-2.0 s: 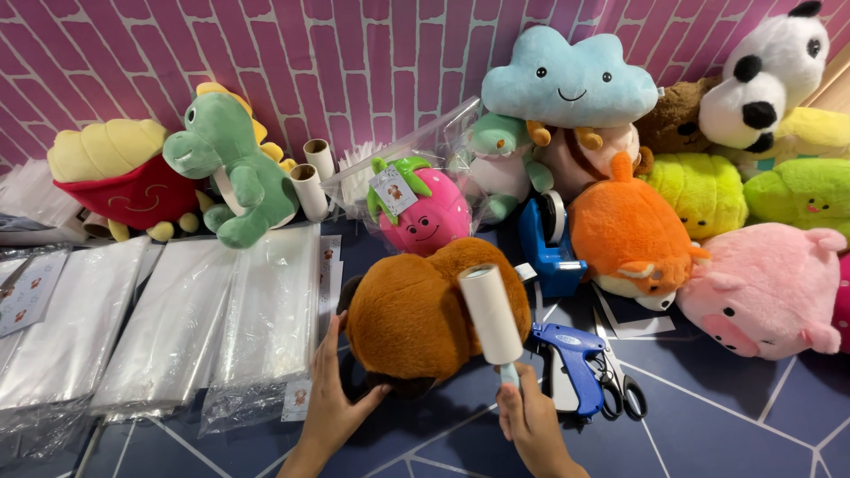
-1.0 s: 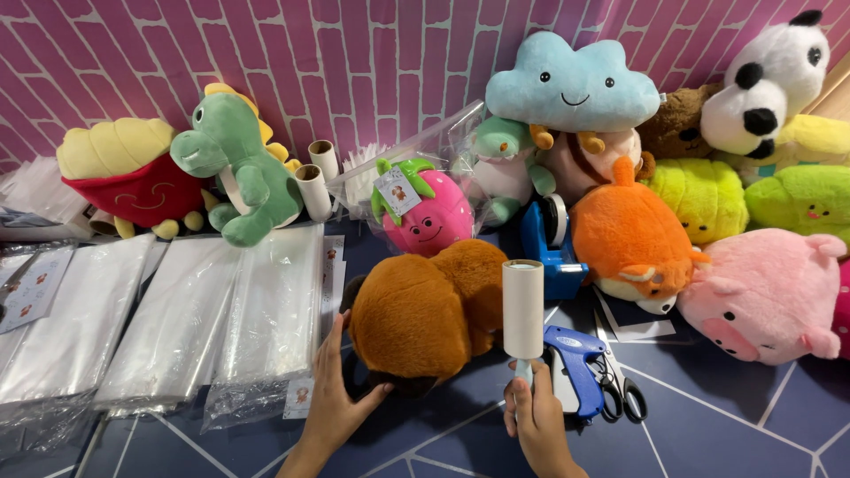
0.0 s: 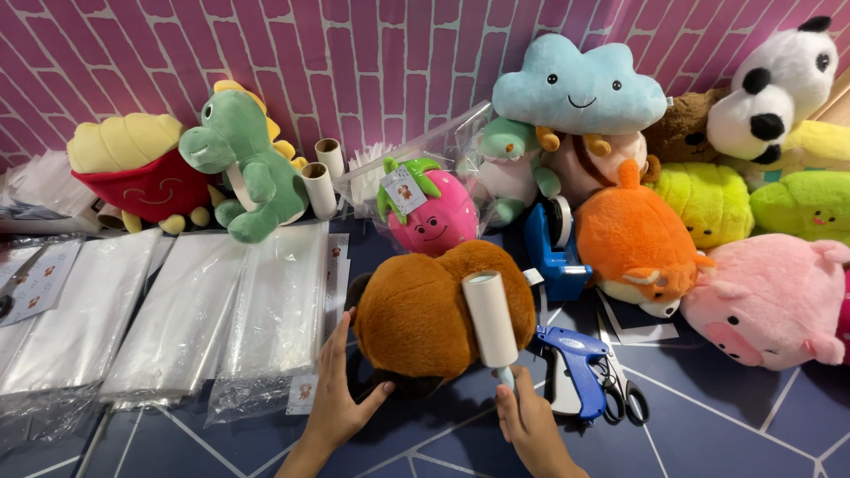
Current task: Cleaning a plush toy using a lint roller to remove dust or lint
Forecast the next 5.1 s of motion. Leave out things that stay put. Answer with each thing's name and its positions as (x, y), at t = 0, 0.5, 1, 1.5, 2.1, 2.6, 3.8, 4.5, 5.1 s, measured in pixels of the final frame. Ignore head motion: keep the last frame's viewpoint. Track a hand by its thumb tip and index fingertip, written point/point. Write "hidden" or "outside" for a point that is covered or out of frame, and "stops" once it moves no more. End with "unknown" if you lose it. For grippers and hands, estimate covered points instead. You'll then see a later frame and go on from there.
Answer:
brown red panda plush toy: (436, 313) (441, 314) (441, 317) (447, 326) (429, 334) (417, 321) (421, 323) (422, 332) (414, 330)
white lint roller with light blue handle: (494, 335) (546, 331) (554, 329) (555, 329) (572, 330) (511, 329) (485, 289) (427, 293) (426, 289)
left hand: (393, 381)/(348, 315) (379, 373)/(366, 332) (376, 377)/(383, 383) (387, 335)/(377, 342) (340, 290)/(325, 292) (339, 291)/(323, 304) (342, 292)/(339, 307) (333, 297)/(344, 307) (325, 295)/(328, 323)
right hand: (503, 386)/(492, 384) (539, 381)/(520, 367) (544, 381)/(526, 365) (546, 382)/(524, 372) (555, 380)/(539, 374) (520, 382)/(511, 377) (522, 345)/(521, 318) (496, 327)/(470, 289) (492, 334)/(470, 290)

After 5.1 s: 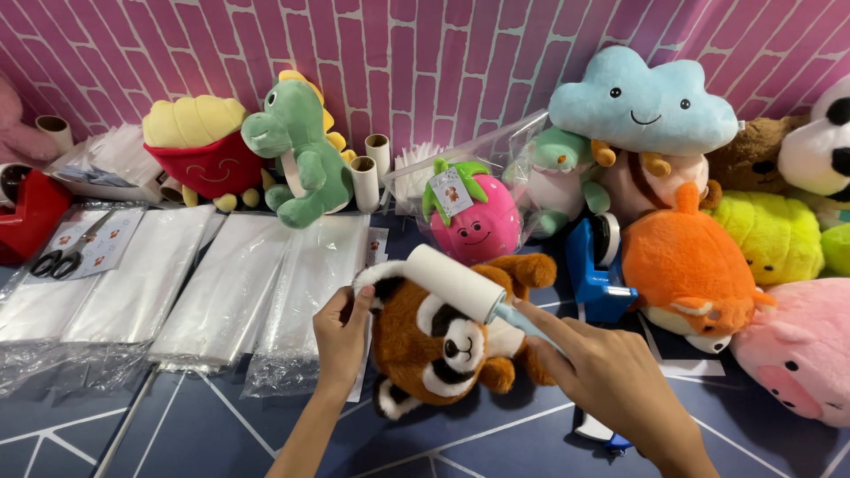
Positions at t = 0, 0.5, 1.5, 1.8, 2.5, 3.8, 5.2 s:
white lint roller with light blue handle: (471, 292) (460, 307) (445, 322) (471, 276) (470, 295) (452, 294) (429, 312)
left hand: (369, 286)/(368, 314) (369, 286)/(359, 318) (360, 283)/(364, 303) (363, 284)/(372, 294) (368, 287)/(372, 296) (357, 283)/(363, 285) (355, 290)/(367, 304)
right hand: (536, 346)/(517, 299) (529, 356)/(506, 312) (524, 357)/(493, 318) (537, 325)/(515, 282) (546, 338)/(523, 300) (511, 339)/(514, 324) (500, 341)/(494, 321)

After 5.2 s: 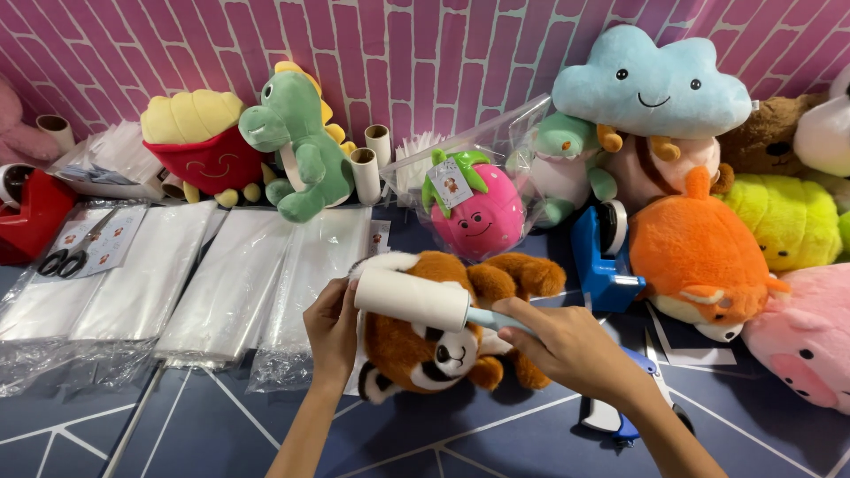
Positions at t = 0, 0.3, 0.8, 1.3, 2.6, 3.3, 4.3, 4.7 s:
brown red panda plush toy: (449, 332) (450, 328) (452, 329) (452, 327) (447, 325) (457, 314) (455, 295) (454, 287)
white lint roller with light blue handle: (432, 304) (452, 275) (456, 275) (455, 277) (456, 296) (486, 260) (468, 262) (440, 282)
left hand: (356, 283)/(369, 297) (358, 280)/(368, 294) (360, 280)/(366, 300) (361, 281)/(369, 293) (354, 276)/(365, 281) (359, 280)/(359, 250) (383, 298)/(382, 279) (360, 288)/(368, 276)
right hand: (504, 332)/(497, 312) (517, 318)/(515, 296) (525, 319)/(517, 295) (521, 320)/(516, 304) (530, 332)/(527, 318) (545, 303)/(544, 289) (529, 308)/(526, 287) (515, 329)/(508, 301)

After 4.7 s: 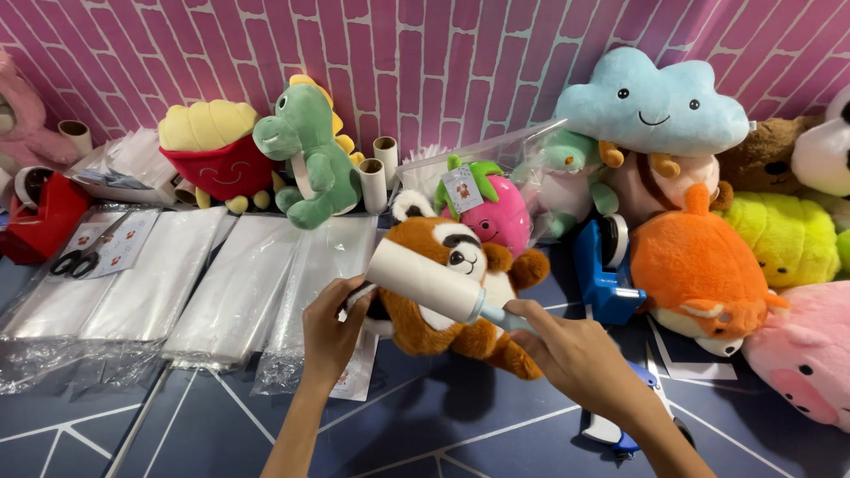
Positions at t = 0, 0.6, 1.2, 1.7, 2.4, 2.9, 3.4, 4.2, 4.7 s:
brown red panda plush toy: (458, 295) (455, 305) (448, 306) (453, 309) (453, 311) (452, 311) (459, 312) (459, 300) (456, 298)
white lint roller with light blue handle: (445, 289) (454, 284) (472, 274) (479, 280) (488, 288) (496, 273) (486, 311) (471, 344) (463, 341)
left hand: (366, 293)/(375, 282) (380, 301)/(385, 283) (370, 298)/(378, 285) (382, 311)/(391, 293) (384, 306)/(391, 293) (379, 307)/(391, 292) (383, 307)/(384, 291) (379, 301)/(382, 288) (372, 295)/(373, 283)
right hand: (518, 337)/(511, 310) (522, 336)/(520, 304) (547, 327)/(541, 307) (527, 329)/(535, 328) (535, 323)/(546, 326) (543, 315)/(552, 305) (542, 347)/(550, 337) (529, 360)/(529, 360) (520, 356)/(521, 356)

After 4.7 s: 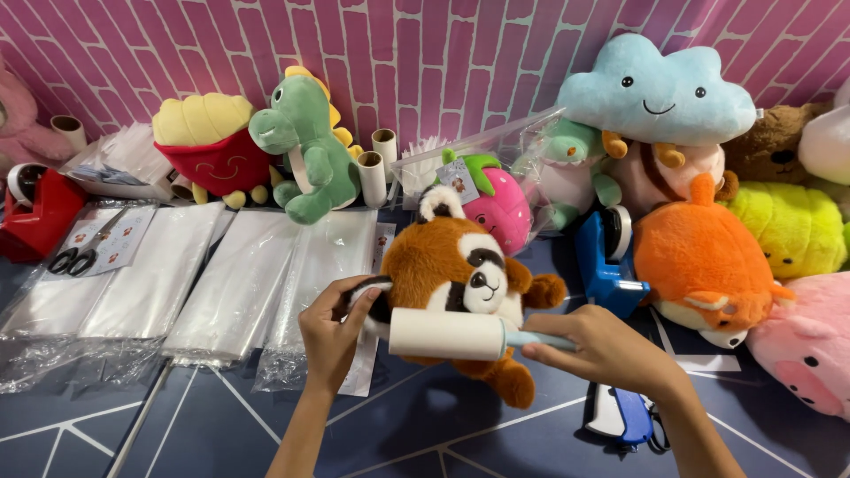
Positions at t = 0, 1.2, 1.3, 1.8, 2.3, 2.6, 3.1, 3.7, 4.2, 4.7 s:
brown red panda plush toy: (458, 292) (454, 288) (452, 285) (448, 290) (437, 307) (443, 312) stops
white lint roller with light blue handle: (466, 336) (466, 358) (471, 330) (460, 339) (540, 296) (475, 375) (494, 363) (563, 353) (586, 302) (564, 262)
left hand: (374, 290)/(374, 278) (360, 282)/(364, 273) (359, 280)/(365, 271) (347, 280)/(352, 286) (353, 287)/(340, 293) (398, 315)/(400, 281) (419, 320)/(410, 289) (430, 323)/(412, 288) (425, 325)/(412, 293) (425, 329)/(412, 297)
right hand: (524, 351)/(525, 351) (526, 366)/(536, 371) (527, 345)/(527, 353) (519, 352)/(503, 349) (577, 357)/(560, 370) (505, 433)/(497, 434) (509, 426)/(506, 424) (571, 416)/(559, 421) (601, 365)/(587, 366) (578, 320)/(575, 324)

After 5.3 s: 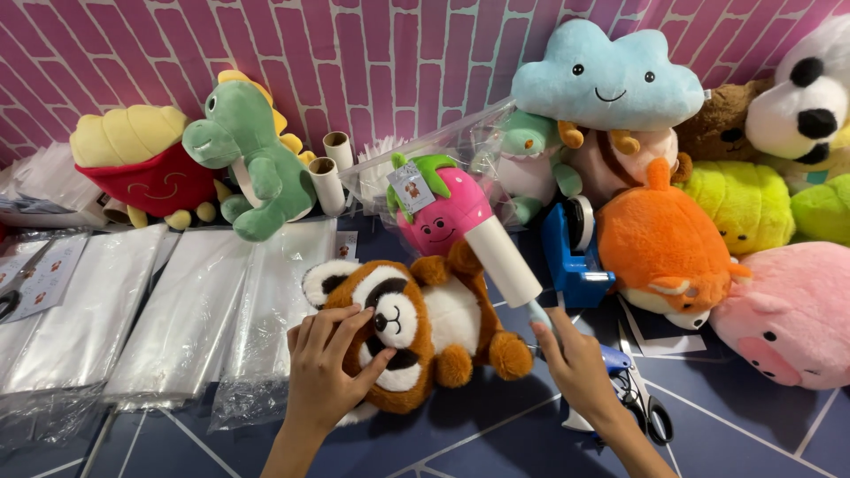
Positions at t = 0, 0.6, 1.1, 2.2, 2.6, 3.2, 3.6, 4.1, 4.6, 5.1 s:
white lint roller with light blue handle: (510, 275) (504, 283) (530, 264) (486, 295) (565, 314) (551, 352) (555, 340) (486, 276) (497, 283) (502, 279)
right hand: (538, 327)/(532, 329) (538, 334)/(534, 326) (554, 319)/(546, 320) (524, 343)/(521, 341) (601, 377)/(579, 380) (570, 419)/(560, 415) (577, 408)/(571, 402) (516, 328)/(530, 337) (531, 332)/(538, 339) (533, 332)/(536, 333)

